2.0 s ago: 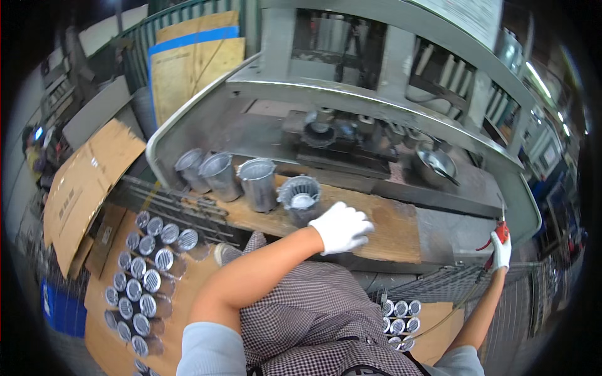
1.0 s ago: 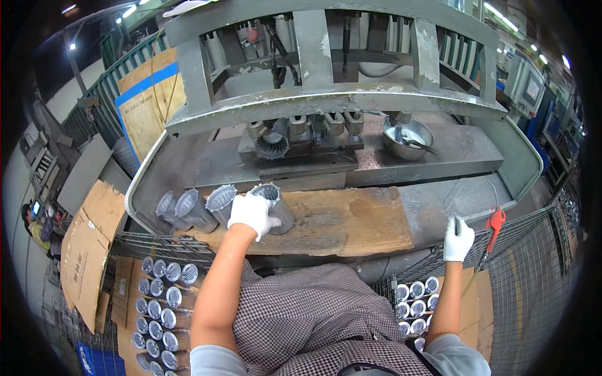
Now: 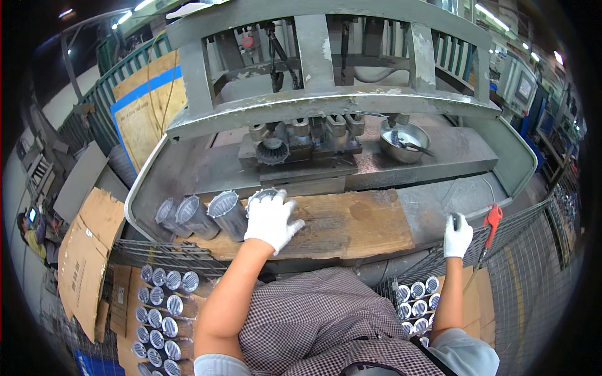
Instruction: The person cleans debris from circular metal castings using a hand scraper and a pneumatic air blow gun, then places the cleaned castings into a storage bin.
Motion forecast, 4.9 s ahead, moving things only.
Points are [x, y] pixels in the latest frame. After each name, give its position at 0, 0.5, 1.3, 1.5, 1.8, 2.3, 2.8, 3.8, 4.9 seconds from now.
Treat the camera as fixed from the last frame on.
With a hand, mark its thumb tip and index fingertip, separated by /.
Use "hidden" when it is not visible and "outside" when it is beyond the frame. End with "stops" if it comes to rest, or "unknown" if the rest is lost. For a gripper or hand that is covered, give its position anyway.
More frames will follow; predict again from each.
red air blow gun: [494, 216] [494, 216] [494, 216] [494, 216] [493, 211] [438, 208] [401, 209] [363, 208] [363, 199]
finned cylindrical metal casting: [325, 136] [325, 136] [340, 185] [338, 209] [334, 212] stops
right hand: [450, 218]/[452, 214] [436, 207]/[441, 207] [340, 191]/[348, 187] [340, 221]/[347, 210] [484, 202]/[506, 201] [427, 220]/[430, 202] [392, 221]/[402, 202] [355, 223]/[365, 196] [357, 212]/[367, 189]

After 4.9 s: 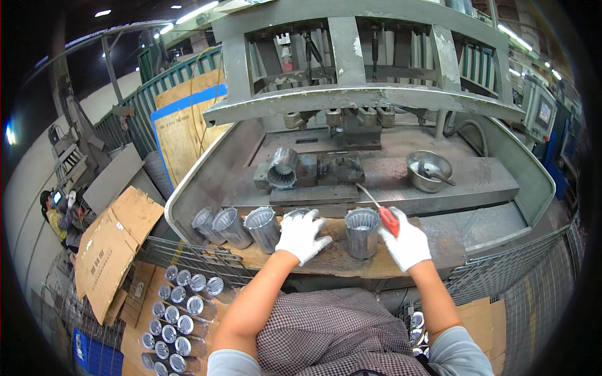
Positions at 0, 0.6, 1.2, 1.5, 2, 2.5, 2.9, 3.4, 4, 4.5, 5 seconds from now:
red air blow gun: [388, 221] [488, 241] [498, 247] [498, 247] [498, 247] [498, 247] [498, 247] [498, 247] [498, 247] [503, 244] [414, 281]
finned cylindrical metal casting: [299, 221] [299, 221] [299, 221] [299, 221] [299, 221] [299, 221] [300, 227] [281, 163] [280, 170] stops
finned cylindrical metal casting: [282, 168] [281, 165] [335, 159] [340, 158] [340, 155] [338, 154] [346, 162] stops
finned cylindrical metal casting: [362, 232] [362, 232] [362, 232] [362, 232] [362, 232] [362, 232] [362, 232] [362, 232] [362, 232] [362, 232] [370, 242]
left hand: [329, 239]/[322, 221] [301, 177]/[286, 180] [332, 172]/[327, 169] [340, 165]/[334, 155] [327, 229]/[301, 235] [321, 226]/[307, 234] [317, 228]/[306, 235] [288, 173]/[280, 169] [296, 186]/[286, 183] [366, 244]/[345, 206] [367, 258]/[383, 233]
right hand: [382, 233]/[393, 212] [482, 248]/[493, 240] [467, 241]/[486, 229] [390, 204]/[394, 199] [339, 183]/[350, 183] [344, 184]/[351, 183] [353, 189]/[353, 189] [477, 240]/[477, 235] [476, 242]/[476, 237] [499, 248]/[518, 239] [400, 288]/[408, 275]

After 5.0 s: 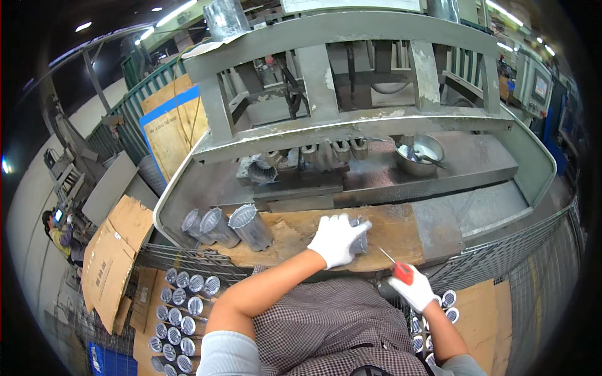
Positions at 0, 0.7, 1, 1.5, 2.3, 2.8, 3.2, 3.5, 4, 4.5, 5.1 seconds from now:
red air blow gun: [403, 273] [375, 267] [364, 268] [418, 239] [500, 233] stops
finned cylindrical metal casting: [354, 235] [340, 238] [336, 240] [319, 237] [328, 229] [331, 237] [333, 236] [332, 233] [323, 231] [327, 231] [363, 252]
dark long-handled brush: [429, 160] [429, 160] [429, 160] [429, 160] [429, 160] [429, 160] [430, 158] [429, 162] [325, 135] [414, 126] [424, 162]
left hand: [353, 250]/[367, 225] [341, 257]/[342, 230] [339, 260]/[337, 235] [327, 263]/[313, 240] [317, 225]/[304, 202] [346, 229]/[340, 209] [347, 229]/[341, 210] [346, 229]/[340, 207] [329, 237]/[315, 209] [332, 247]/[314, 236] [348, 281]/[354, 251]
right hand: [388, 280]/[397, 265] [364, 277]/[374, 263] [353, 280]/[362, 265] [406, 249]/[417, 240] [453, 229]/[456, 236] [444, 199]/[460, 183] [437, 157]/[440, 157] [443, 167]/[446, 165] [351, 145]/[354, 139] [429, 135]/[432, 133] [415, 231]/[383, 225]

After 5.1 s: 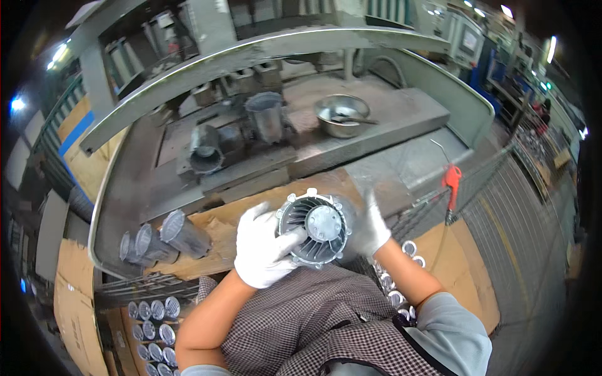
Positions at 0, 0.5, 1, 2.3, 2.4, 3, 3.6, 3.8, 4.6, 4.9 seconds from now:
finned cylindrical metal casting: [315, 228] [441, 281] [442, 311] hidden hidden hidden hidden hidden hidden hidden
finned cylindrical metal casting: [185, 234] [185, 234] [185, 234] [185, 234] [176, 229] [199, 226] [227, 222] stops
finned cylindrical metal casting: [174, 308] [174, 308] [174, 308] [174, 308] [174, 308] [174, 308] [174, 308] [180, 306] [213, 354] [220, 351]
left hand: [308, 265]/[304, 230] [310, 256]/[314, 223] [291, 263]/[298, 244] [266, 211]/[246, 206] [215, 195]/[195, 203] [254, 197]/[239, 206] [161, 294]/[164, 302] [177, 304]/[176, 312] [199, 345]/[191, 348] [198, 343]/[201, 351]
right hand: [364, 191]/[327, 193] [461, 272]/[446, 270] [441, 306]/[453, 309] [401, 181]/[406, 181] [403, 179]/[408, 179] [412, 161]/[419, 156] [413, 161]/[420, 159] [414, 162]/[422, 160] [414, 164]/[423, 161] [411, 169]/[417, 169]

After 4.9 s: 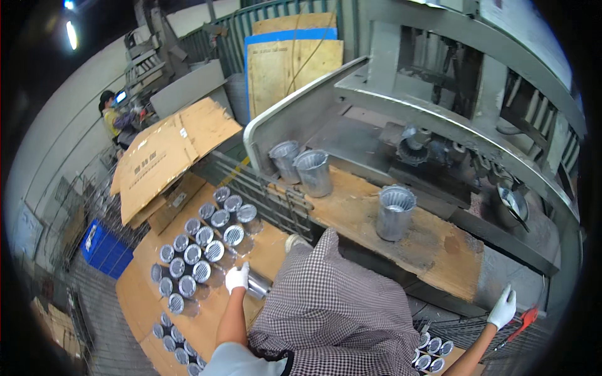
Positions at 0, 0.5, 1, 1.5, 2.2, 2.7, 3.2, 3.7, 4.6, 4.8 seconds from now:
finned cylindrical metal casting: [256, 283] [323, 190] [356, 192] [352, 188] stops
left hand: [247, 262]/[240, 269] [321, 163]/[306, 172] [369, 174]/[357, 165] [416, 237]/[420, 226] [426, 240]/[432, 230] [404, 280]/[404, 267] [405, 278]/[404, 266] [410, 278]/[408, 265] stops
right hand: [509, 286]/[510, 291] [508, 285]/[504, 295] [504, 286]/[501, 299] [501, 283]/[506, 283] [503, 285]/[501, 294] [505, 290]/[508, 292] stops

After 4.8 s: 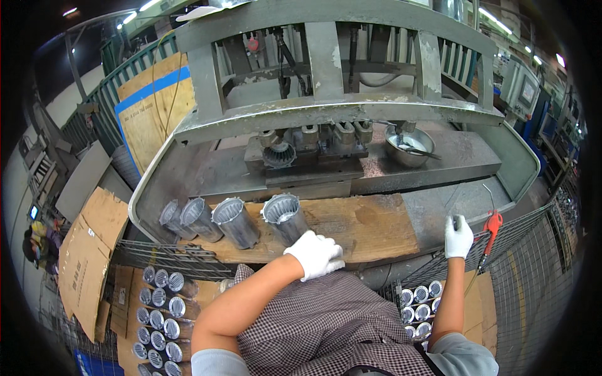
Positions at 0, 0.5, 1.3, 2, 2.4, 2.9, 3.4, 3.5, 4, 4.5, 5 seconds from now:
red air blow gun: [493, 224] [493, 224] [493, 224] [493, 224] [493, 224] [493, 224] [493, 224] [493, 224] [482, 210] [447, 212] [466, 219]
finned cylindrical metal casting: [278, 152] [278, 152] [278, 152] [278, 152] [278, 152] [260, 148] [291, 143] [293, 152] [268, 151] [305, 151] [315, 137]
finned cylindrical metal casting: [328, 141] [328, 141] [328, 141] [328, 141] [347, 133] [342, 221] [343, 226] stops
left hand: [342, 266]/[334, 255] [342, 265]/[335, 255] [342, 265]/[334, 254] [343, 265]/[336, 254] [345, 260]/[339, 250] [286, 155]/[267, 157] [278, 148]/[269, 145] [283, 155]/[273, 151] [258, 151]/[248, 146] [304, 154]/[298, 150] [315, 155]/[310, 147]
right hand: [449, 218]/[453, 219] [449, 217]/[453, 219] [448, 217]/[452, 219] [404, 201]/[408, 194] [337, 130]/[343, 124] [333, 223]/[338, 217] [366, 206]/[375, 186] [401, 195]/[417, 175] [467, 213]/[474, 204] [432, 222]/[434, 211] [455, 224]/[459, 216]

